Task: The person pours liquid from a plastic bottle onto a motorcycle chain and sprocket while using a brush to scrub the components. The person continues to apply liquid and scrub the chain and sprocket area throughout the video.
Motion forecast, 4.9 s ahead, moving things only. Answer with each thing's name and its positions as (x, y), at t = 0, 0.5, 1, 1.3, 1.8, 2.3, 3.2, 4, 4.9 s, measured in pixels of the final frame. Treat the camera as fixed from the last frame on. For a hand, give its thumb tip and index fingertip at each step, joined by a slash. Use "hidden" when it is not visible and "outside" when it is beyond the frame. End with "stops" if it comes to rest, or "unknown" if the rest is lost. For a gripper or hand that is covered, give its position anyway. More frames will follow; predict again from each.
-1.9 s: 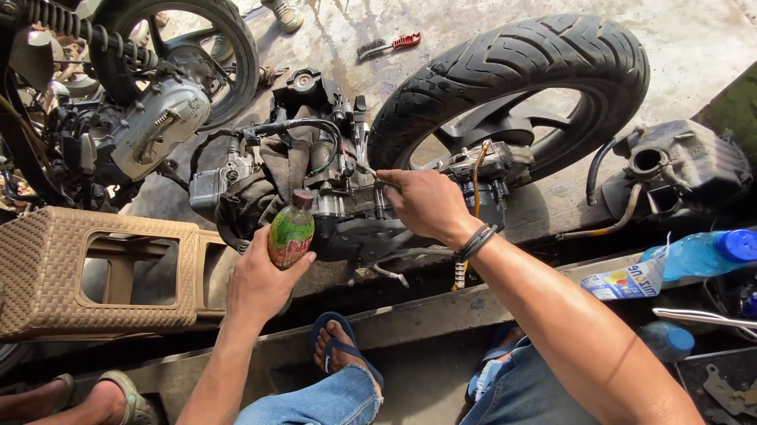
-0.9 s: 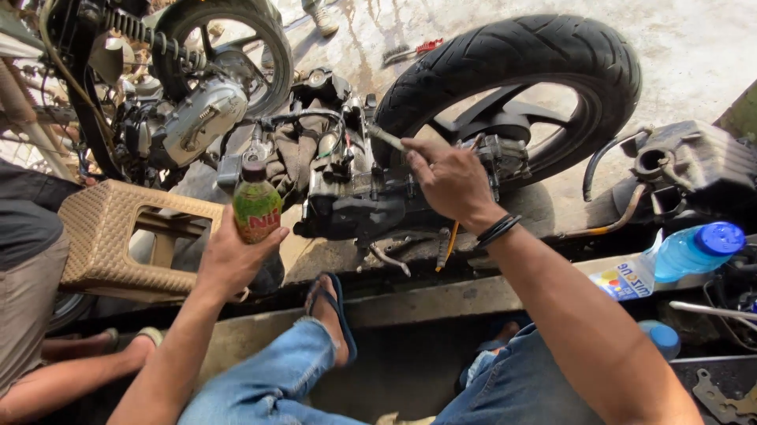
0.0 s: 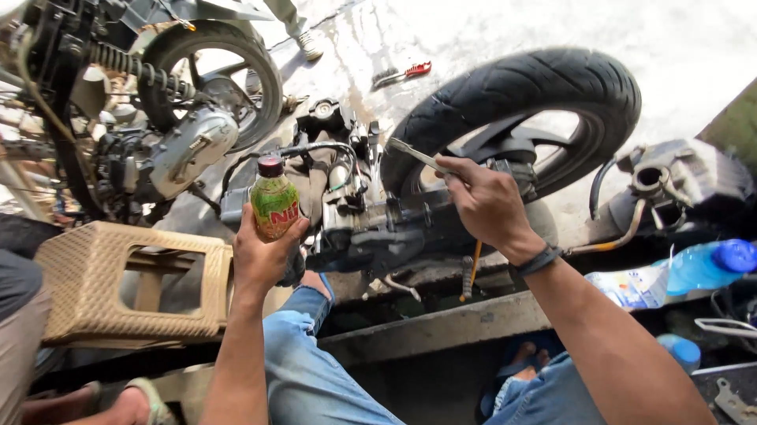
clear plastic bottle with green label: (278, 220) (283, 212) (302, 230) (302, 226) (353, 197) (391, 188) (302, 211) (260, 201) (265, 202)
pale scrubbing toothbrush: (423, 158) (394, 142) (379, 146) (382, 153) (382, 141) (383, 129) (399, 133) (384, 156) (371, 176)
left hand: (309, 222)/(275, 210) (295, 208)/(283, 211) (309, 218)/(302, 227) (308, 224)/(301, 211) (365, 211)/(316, 180) (385, 221)/(374, 219) (337, 224)/(288, 211) (256, 195)/(258, 187) (244, 206)/(263, 202)
right hand: (453, 176)/(436, 159) (415, 145)/(418, 137) (397, 140)/(396, 135) (399, 149)/(398, 143) (378, 185)/(371, 166) (419, 180)/(418, 157) (423, 155)/(414, 134) (409, 148)/(398, 146) (388, 156)/(384, 161)

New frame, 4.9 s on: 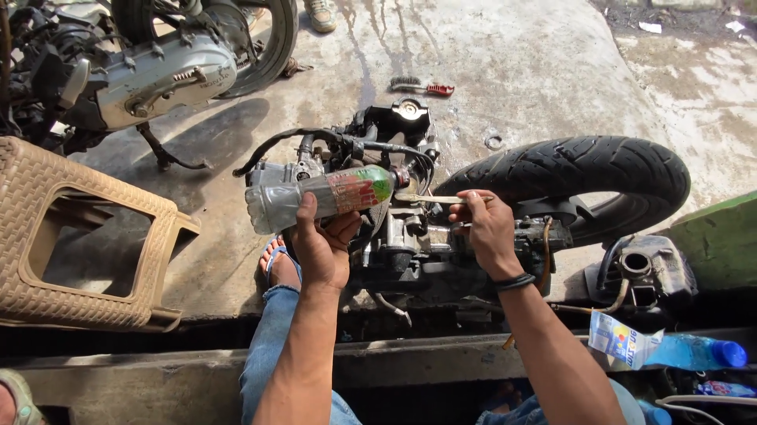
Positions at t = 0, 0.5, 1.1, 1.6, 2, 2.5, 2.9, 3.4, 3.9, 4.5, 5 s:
clear plastic bottle with green label: (325, 196) (325, 197) (329, 193) (329, 195) (329, 197) (331, 199) (334, 200) (337, 199) (347, 193) (335, 190) (331, 194)
pale scrubbing toothbrush: (440, 199) (448, 197) (447, 198) (445, 192) (440, 193) (459, 192) (454, 197) (421, 183) (421, 161) (424, 163) (418, 172)
left hand: (307, 195)/(315, 193) (308, 196)/(315, 194) (320, 193)/(316, 185) (321, 197)/(315, 186) (328, 199)/(320, 186) (324, 201)/(323, 192) (331, 200)/(336, 197) (336, 194)/(335, 190) (360, 187)/(333, 170) (334, 180)/(333, 177) (325, 186)/(325, 187)
right hand: (471, 186)/(460, 188) (478, 193)/(467, 196) (473, 190)/(463, 195) (473, 181)/(461, 186) (472, 183)/(459, 188) (482, 181)/(474, 183) (464, 194)/(457, 190) (422, 189)/(423, 190) (422, 162)/(426, 166) (424, 169)/(425, 175) (421, 173)/(420, 179)

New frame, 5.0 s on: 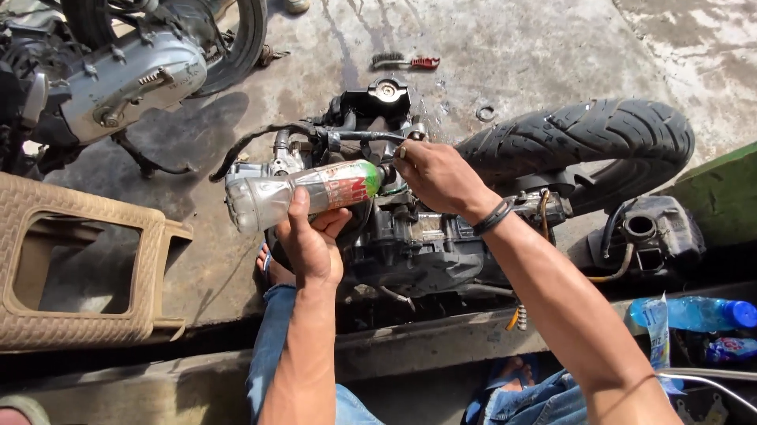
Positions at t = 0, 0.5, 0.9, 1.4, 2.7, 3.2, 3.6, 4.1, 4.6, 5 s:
clear plastic bottle with green label: (307, 194) (305, 195) (304, 195) (306, 196) (306, 192) (288, 191) (283, 193) stops
pale scrubbing toothbrush: (399, 159) (407, 123) (400, 142) (392, 141) (398, 142) (387, 151) (390, 147) (395, 144) (397, 129) (384, 133)
left hand: (298, 187)/(302, 186) (294, 190)/(295, 185) (291, 192)/(292, 187) (291, 190)/(297, 188) (292, 188)/(295, 190) (268, 193)/(283, 190) (260, 197)/(285, 192) (254, 202)/(282, 195) (262, 198)/(288, 193) (261, 199)/(282, 191)
right hand: (402, 161)/(402, 167) (404, 130)/(407, 137) (400, 145)/(404, 151) (391, 143)/(396, 148) (399, 147)/(403, 150) (388, 156)/(391, 165) (392, 152)/(394, 159) (391, 145)/(397, 150) (393, 129)/(398, 136) (380, 136)/(391, 143)

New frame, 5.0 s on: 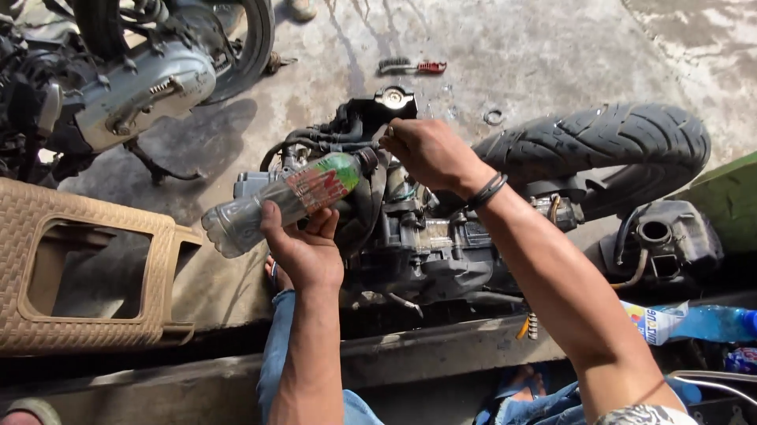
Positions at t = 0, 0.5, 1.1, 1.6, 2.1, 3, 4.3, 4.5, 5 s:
clear plastic bottle with green label: (287, 201) (291, 197) (287, 198) (281, 200) (287, 199) (267, 204) (369, 218) (383, 223) (445, 232)
pale scrubbing toothbrush: (389, 137) hidden hidden hidden hidden hidden (586, 192) (579, 217) (573, 234)
left hand: (267, 204)/(289, 195) (257, 207)/(285, 198) (252, 211)/(280, 202) (248, 214)/(277, 204) (255, 215)/(284, 203) (234, 220)/(266, 206) (344, 219)/(362, 223) (372, 220)/(379, 224) (455, 231)/(444, 225)
right hand: (386, 140)/(397, 147) (363, 137)/(381, 142) (364, 132)/(375, 143) (364, 135)/(369, 143) (367, 146)/(371, 154) (345, 169)/(365, 178) (631, 201)/(621, 193) (616, 237)/(615, 228) (606, 246)/(598, 236)

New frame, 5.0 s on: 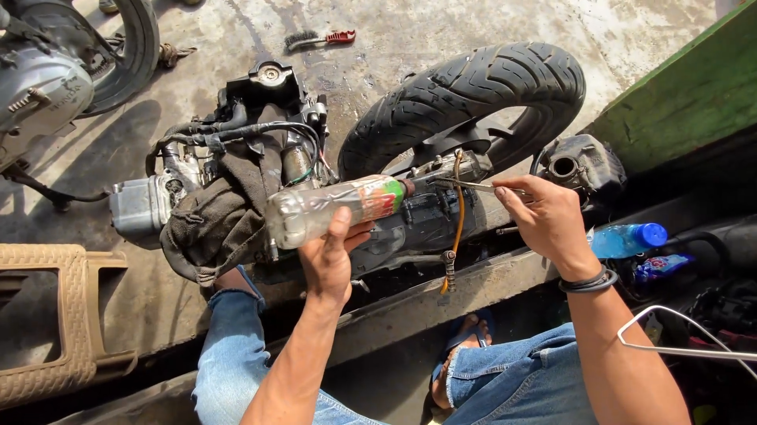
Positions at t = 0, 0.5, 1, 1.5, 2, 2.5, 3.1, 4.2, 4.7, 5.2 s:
clear plastic bottle with green label: (338, 207) (280, 216) (276, 220) (260, 220) (281, 224) (287, 225) (290, 225) (302, 219) stops
pale scrubbing toothbrush: (471, 185) (439, 192) (427, 185) (409, 169) (437, 164) (463, 160) (470, 156) (461, 148) (434, 157) (431, 163)
left hand: (345, 204)/(340, 199) (266, 221)/(280, 218) (260, 225)/(276, 229) (246, 236)/(273, 214) (262, 238)/(293, 217) (273, 239)/(302, 224) (278, 239)/(307, 221) (290, 234)/(320, 218) (293, 237)/(324, 228) (295, 234)/(318, 217)
right hand: (500, 191)/(492, 182) (466, 215)/(459, 199) (455, 213)/(439, 199) (420, 174)/(412, 186) (416, 189)/(410, 185) (484, 160)/(477, 153) (489, 152)/(481, 147) (465, 132)/(479, 143) (450, 134)/(461, 160) (442, 153)/(448, 161)

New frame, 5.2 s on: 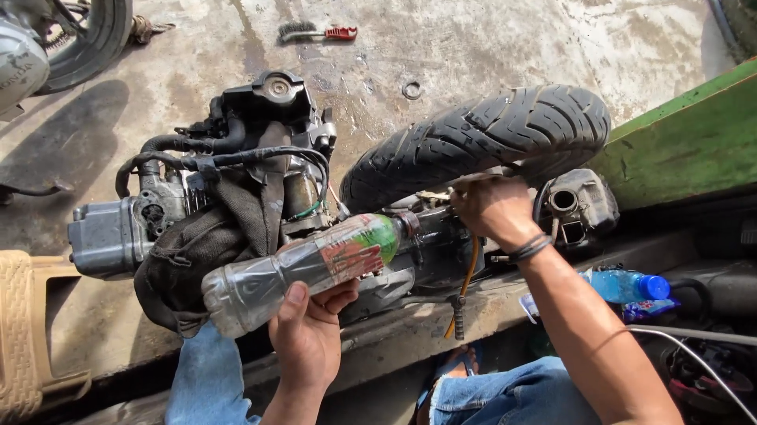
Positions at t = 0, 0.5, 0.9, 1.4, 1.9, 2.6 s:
clear plastic bottle with green label: (307, 269) (337, 261) (349, 247) (330, 261) (331, 265) (369, 261)
pale scrubbing toothbrush: (440, 195) (449, 196) (435, 199) (428, 201) (450, 200) (520, 186)
left hand: (300, 286)/(323, 261) (346, 274)/(329, 238) (365, 262)/(345, 224) (343, 281)/(327, 237) (336, 285)/(322, 241) (344, 275)/(368, 262)
right hand: (454, 187)/(458, 193) (463, 186)/(471, 189) (446, 188)/(453, 198) (446, 198)/(454, 210) (466, 197)/(474, 197) (539, 197)/(535, 198)

